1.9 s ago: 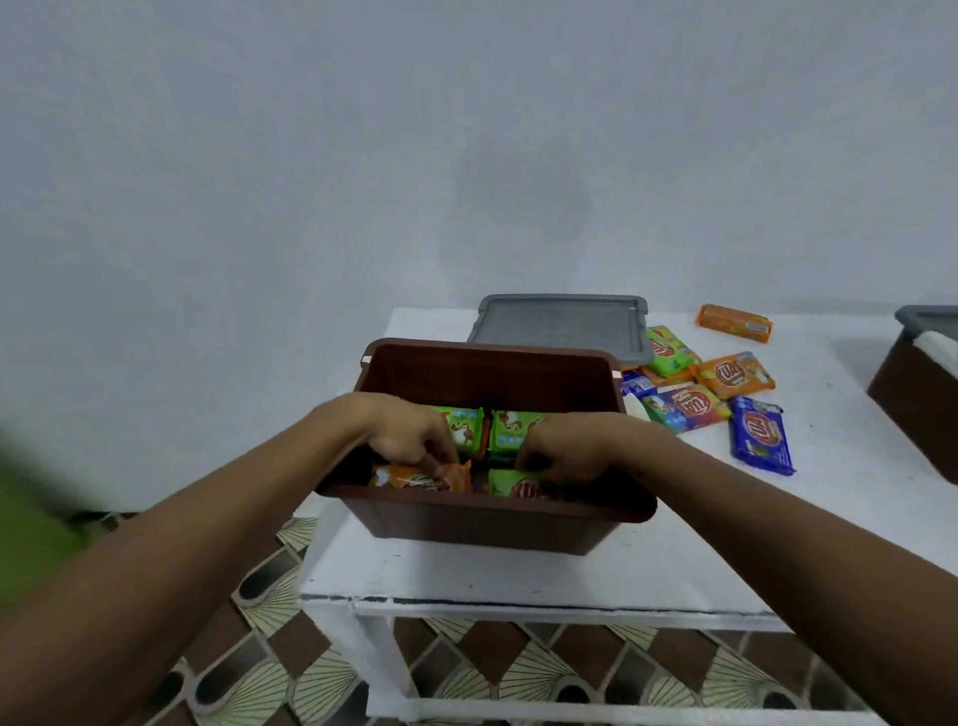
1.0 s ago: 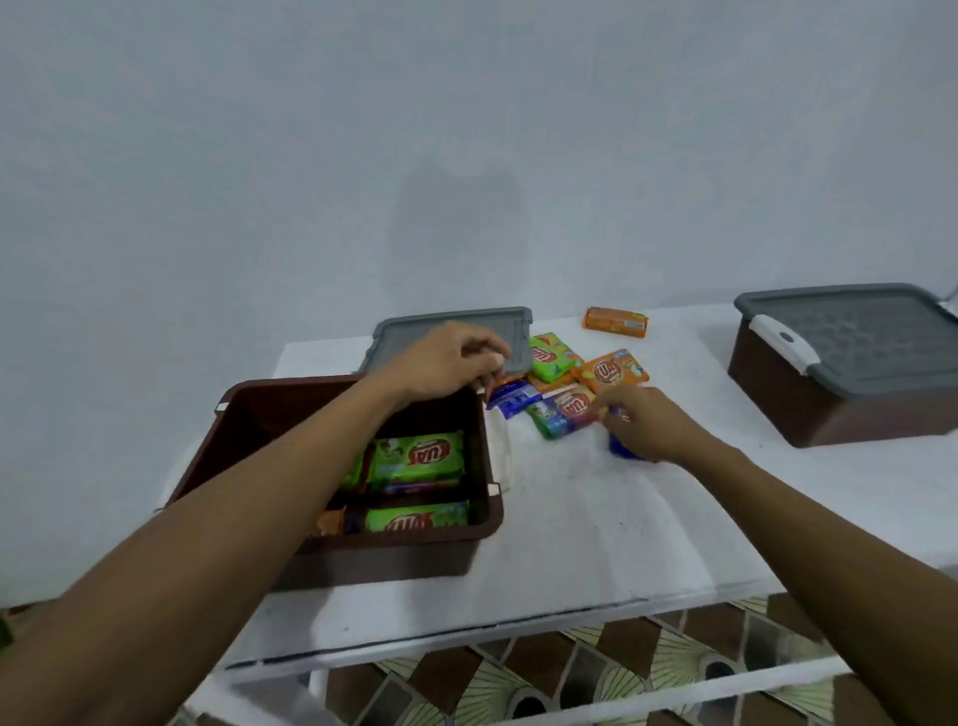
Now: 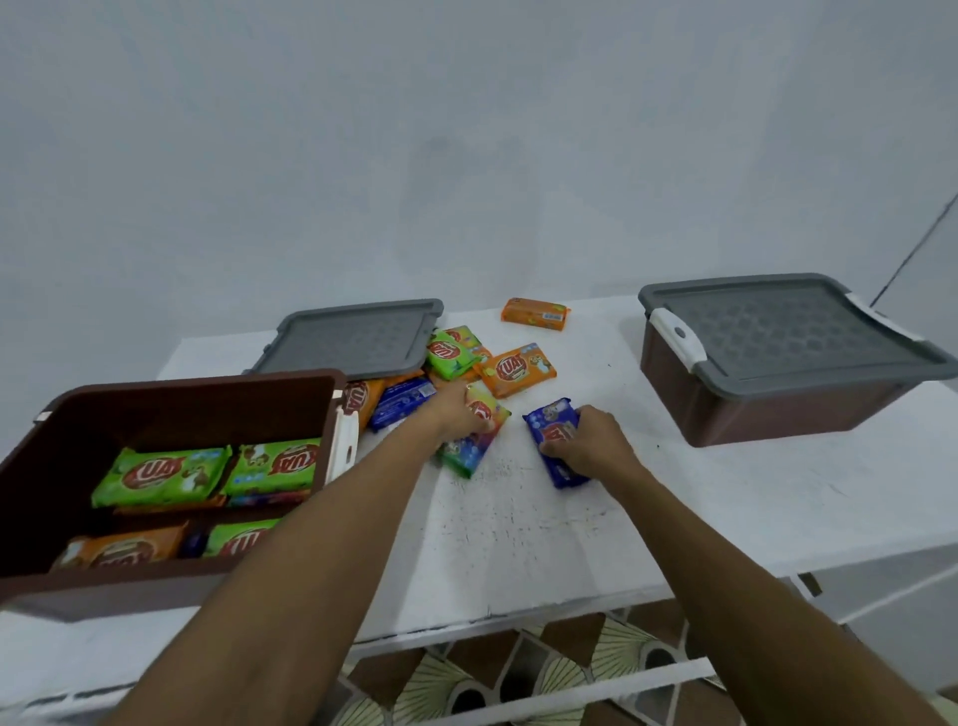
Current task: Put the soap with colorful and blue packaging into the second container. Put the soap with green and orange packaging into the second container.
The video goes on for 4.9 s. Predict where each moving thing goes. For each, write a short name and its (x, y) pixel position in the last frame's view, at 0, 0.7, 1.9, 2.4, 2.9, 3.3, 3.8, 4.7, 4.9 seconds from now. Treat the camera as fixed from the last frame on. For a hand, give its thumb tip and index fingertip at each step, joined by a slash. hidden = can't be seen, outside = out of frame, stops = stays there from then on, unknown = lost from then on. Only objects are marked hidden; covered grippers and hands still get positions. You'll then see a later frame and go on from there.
rainbow-colored soap packet: (474, 428) (193, 392) (149, 477) (159, 468) stops
blue soap packet: (557, 442) (365, 373) (278, 458) (287, 455) stops
green soap packet: (454, 350) (454, 350) (454, 350) (454, 350) (460, 353) (477, 362) (397, 327) (124, 540) (118, 542)
orange soap packet: (516, 368) (516, 368) (516, 368) (516, 368) (534, 385) (561, 395) (516, 367) (255, 526) (249, 530)
left hand: (494, 423)/(472, 398) (223, 371)/(230, 364) (176, 458)/(191, 440) (405, 339)/(406, 340) (444, 343)/(472, 340) (482, 362)/(491, 349) (421, 308)/(419, 314) (136, 537)/(173, 521) (140, 519)/(166, 518)
right hand: (536, 445)/(574, 421) (332, 362)/(344, 342) (251, 449)/(255, 424) (523, 379)/(508, 370) (528, 395)/(533, 364) (547, 399)/(545, 377) (494, 354)/(490, 349) (241, 524)/(242, 520) (241, 506)/(235, 511)

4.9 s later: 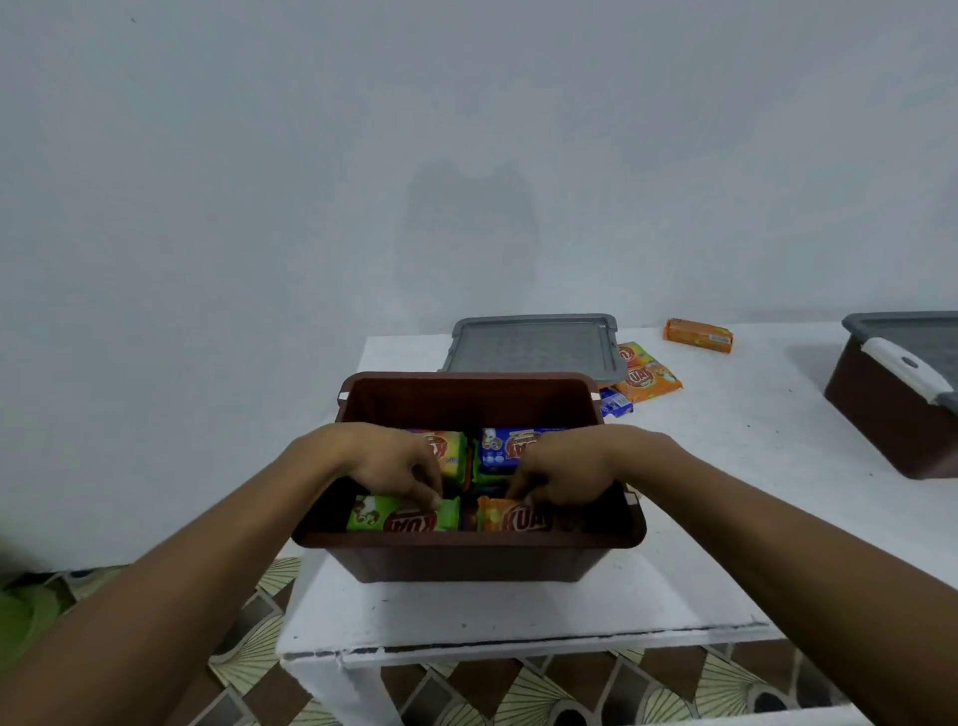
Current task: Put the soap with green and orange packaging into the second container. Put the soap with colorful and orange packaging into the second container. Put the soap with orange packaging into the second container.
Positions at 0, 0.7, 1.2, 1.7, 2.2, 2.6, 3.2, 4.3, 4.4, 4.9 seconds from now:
rainbow-colored soap packet: (632, 356) (632, 356) (632, 356) (631, 354) (604, 323) (439, 417) (422, 445) hidden hidden (431, 422)
orange soap packet: (647, 380) (647, 380) (663, 394) (715, 404) (693, 373) (554, 402) (519, 443) stops
left hand: (442, 496)/(445, 498) (552, 331)/(550, 335) (599, 329)/(588, 331) (631, 365)/(632, 342) (634, 308)/(617, 306) (471, 411)/(471, 391) (450, 457)/(451, 422) (616, 373)/(615, 351) (609, 378)/(613, 351) (604, 371)/(600, 354)
right hand: (527, 493)/(504, 497) (614, 337)/(601, 335) (663, 391)/(658, 372) (703, 404)/(710, 379) (673, 344)/(674, 350) (528, 389)/(524, 382) (504, 438)/(500, 417) (691, 357)/(686, 361) (693, 351)/(688, 349) (690, 351)/(696, 331)

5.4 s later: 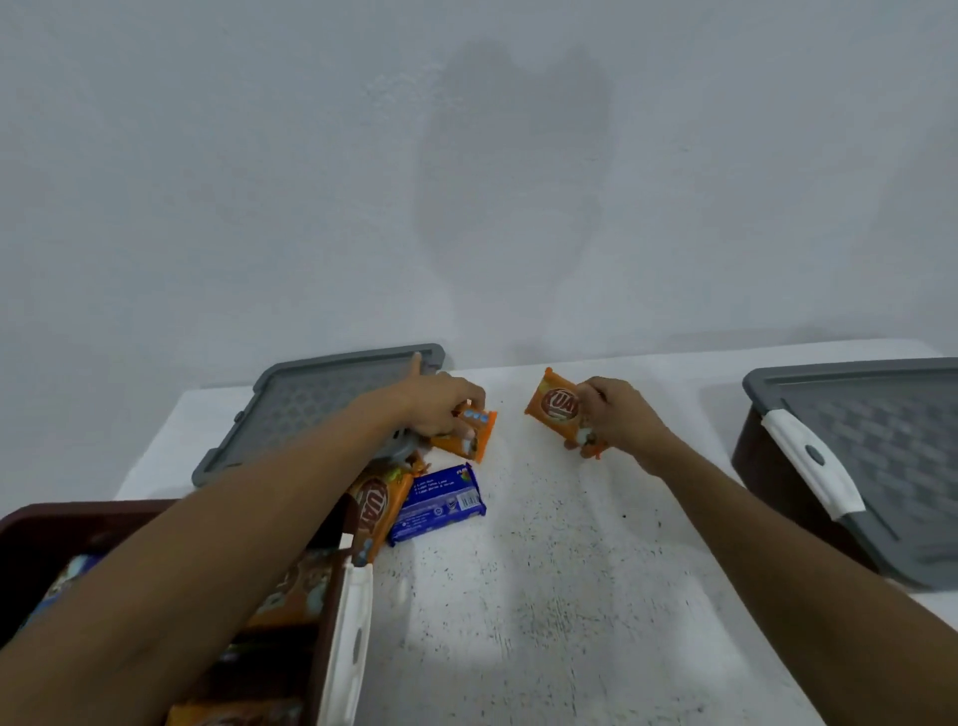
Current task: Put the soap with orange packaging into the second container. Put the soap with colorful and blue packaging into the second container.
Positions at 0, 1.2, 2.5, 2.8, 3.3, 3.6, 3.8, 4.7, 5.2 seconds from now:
orange soap packet: (464, 431) outside outside stops
orange soap packet: (567, 410) outside outside stops
rainbow-colored soap packet: hidden hidden hidden hidden (393, 417) (393, 417) (411, 417) (354, 388) (292, 384)
blue soap packet: (437, 501) (437, 501) (437, 501) (437, 501) (437, 501) (437, 501) (437, 501) (435, 492) (454, 426)
gray plastic lid: (325, 412) (325, 412) (325, 412) (346, 420) (514, 418) (556, 424) (593, 429) (579, 411) (579, 411)
left hand: (479, 427)/(481, 409) (90, 725)/(128, 696) (244, 393)/(242, 397) (278, 371)/(267, 398) (420, 375)/(418, 387) (402, 401)/(407, 388) (396, 431)/(410, 393) (387, 392)/(362, 384) (317, 356)/(317, 359)
right hand: (580, 387)/(572, 407) (158, 720)/(181, 680) (380, 419)/(391, 417) (410, 388)/(438, 385) (505, 399)/(531, 398) (492, 412)/(500, 403) (521, 413)/(532, 417) (437, 497)/(442, 478) (461, 405)/(462, 429)

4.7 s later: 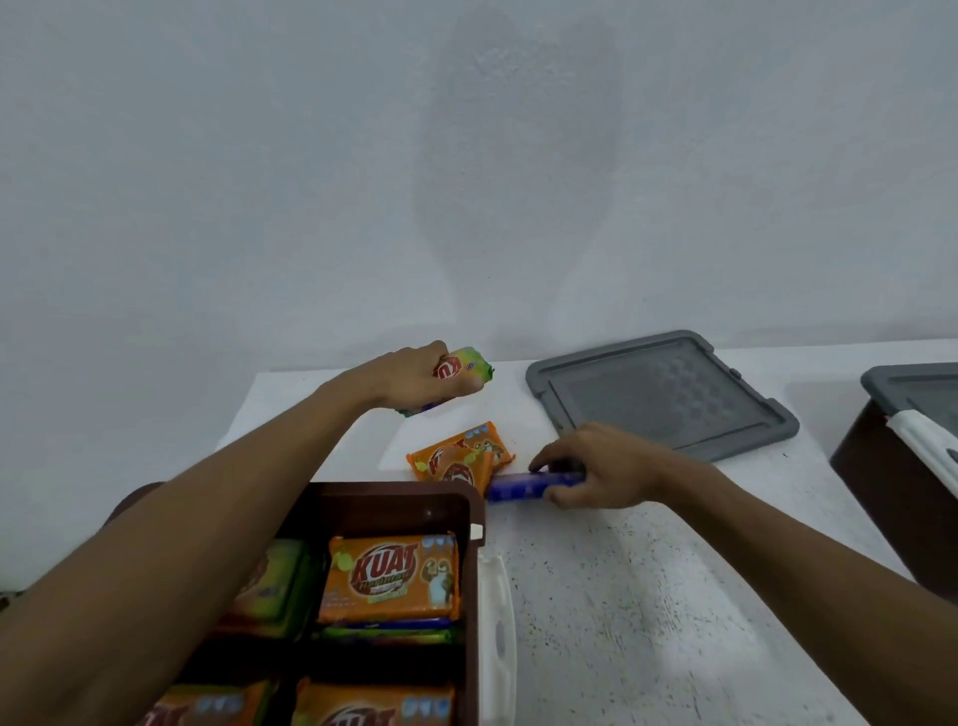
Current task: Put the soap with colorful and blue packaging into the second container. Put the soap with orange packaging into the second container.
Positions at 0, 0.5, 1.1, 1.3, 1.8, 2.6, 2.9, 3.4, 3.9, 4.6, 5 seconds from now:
rainbow-colored soap packet: (451, 376) (408, 370) (172, 592) (206, 578) (223, 581) (213, 633) stops
blue soap packet: (533, 484) (568, 418) (363, 575) (361, 566) (360, 577) (386, 616) stops
orange soap packet: (449, 451) (449, 451) (449, 451) (449, 451) (449, 451) (449, 451) (449, 451) (445, 451) (418, 435) (354, 391) (207, 610)
orange soap packet: (465, 469) (465, 469) (465, 469) (465, 469) (465, 469) (465, 469) (465, 469) (467, 481) (483, 488) (483, 433) (387, 636)
left hand: (482, 380)/(450, 371) (433, 342)/(425, 345) (219, 566)/(234, 541) (230, 559)/(257, 515) (228, 663)/(255, 536) (262, 514)/(273, 481) (410, 445)/(406, 435) (440, 461)/(438, 445) (413, 435)/(405, 422) (350, 386)/(348, 389) (204, 619)/(222, 613)
right hand: (537, 488)/(533, 470) (576, 396)/(575, 420) (344, 581)/(346, 536) (342, 573)/(358, 508) (317, 628)/(345, 544) (394, 526)/(399, 524) (510, 479)/(503, 486) (476, 484)/(483, 439) (501, 474)/(511, 448) (479, 436)/(487, 433) (340, 637)/(335, 621)

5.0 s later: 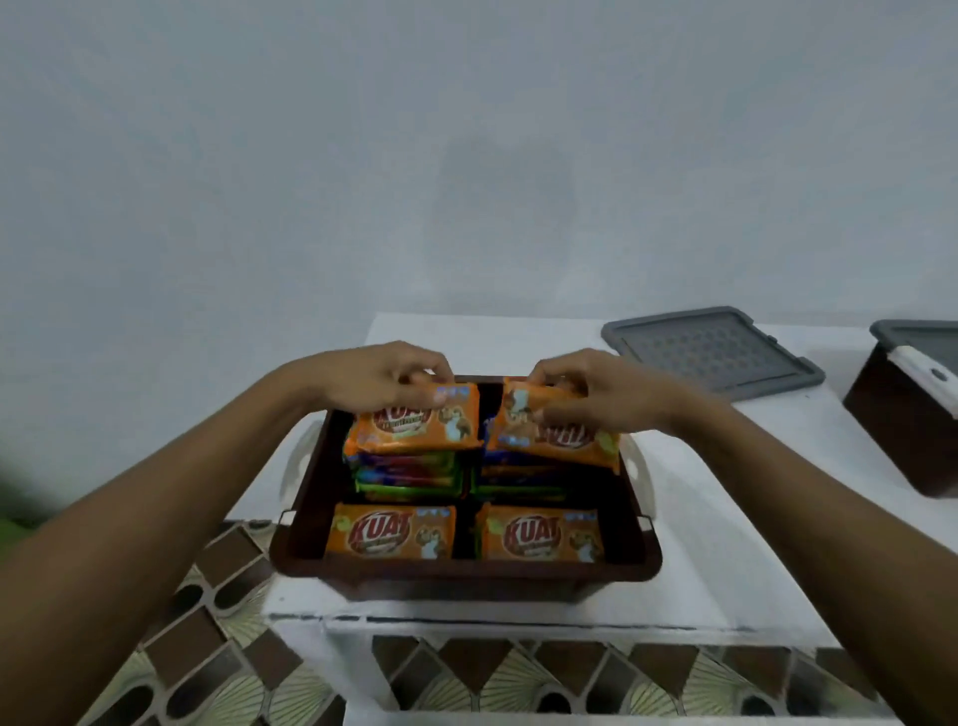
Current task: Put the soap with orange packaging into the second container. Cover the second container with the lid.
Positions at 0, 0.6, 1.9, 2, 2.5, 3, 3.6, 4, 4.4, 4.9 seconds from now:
orange soap packet: (415, 421) (406, 514) (474, 473) (474, 473) (474, 473) (474, 473) (474, 473) hidden hidden hidden
orange soap packet: (552, 427) (530, 520) (589, 464) (589, 464) (589, 464) (589, 464) (589, 464) hidden hidden hidden
gray plastic lid: (709, 353) (709, 353) (709, 353) (709, 353) (713, 357) (679, 287) (539, 379) (540, 409) stops
left hand: (452, 393)/(450, 401) (423, 515)/(435, 497) (629, 309)/(599, 302) (674, 296)/(636, 304) (700, 327)/(641, 325) (638, 234)/(586, 234) (474, 337)/(427, 323) (475, 386)/(431, 365) (458, 381)/(426, 377) (459, 396)/(432, 404)
right hand: (535, 411)/(528, 405) (521, 516)/(504, 496) (705, 345)/(699, 337) (728, 336)/(723, 330) (739, 330)/(760, 330) (741, 258)/(746, 288) (612, 336)/(632, 356) (620, 391)/(651, 367) (628, 385)/(649, 371) (616, 401)/(623, 385)

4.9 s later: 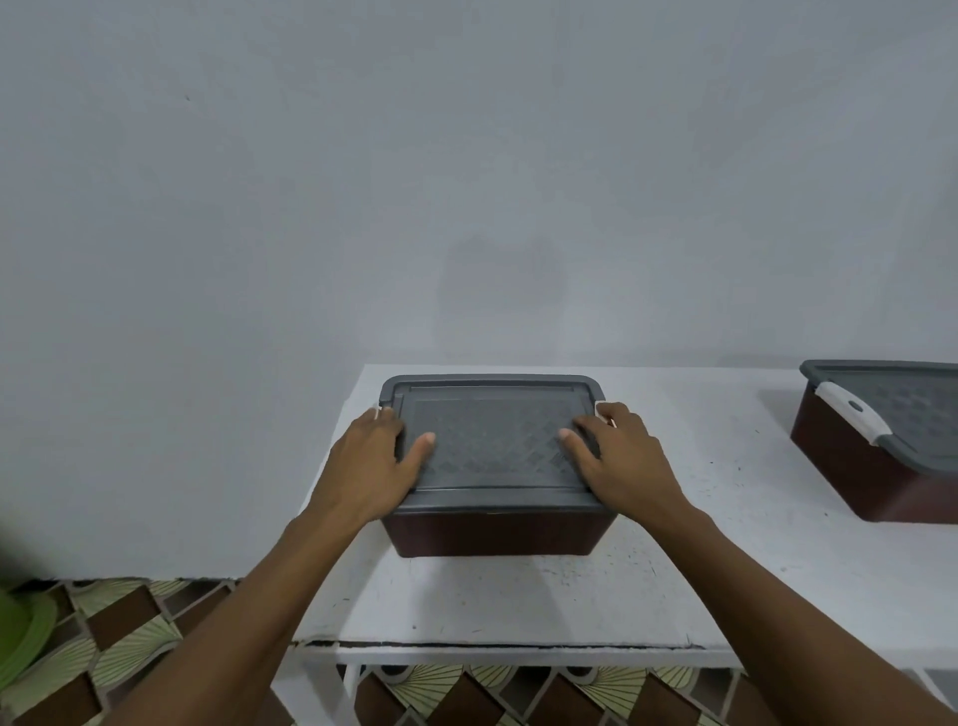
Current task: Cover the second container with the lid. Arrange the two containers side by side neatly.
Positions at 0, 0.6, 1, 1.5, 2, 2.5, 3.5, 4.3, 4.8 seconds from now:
gray plastic lid: (494, 442) (493, 441) (513, 438) (650, 412) (635, 363) (617, 332) stops
brown plastic container: (497, 527) (500, 527) (514, 526) (642, 494) (627, 433) (617, 392) (639, 385) stops
brown container with gray lid: (885, 437) (885, 437) (885, 437) (885, 437) (885, 437) (885, 437) (901, 449) (858, 465) (831, 418)
left hand: (426, 428)/(404, 438) (426, 444)/(405, 429) (466, 455)/(437, 440) (615, 419)/(583, 408) (591, 363)/(574, 370) (577, 333)/(569, 343) (883, 388)/(844, 378) (906, 432)/(817, 408) (844, 373)/(804, 364)
right hand: (564, 431)/(574, 419) (568, 446)/(575, 428) (599, 460)/(594, 452) (740, 437)/(736, 437) (713, 377)/(705, 381) (687, 341)/(683, 345) outside outside outside

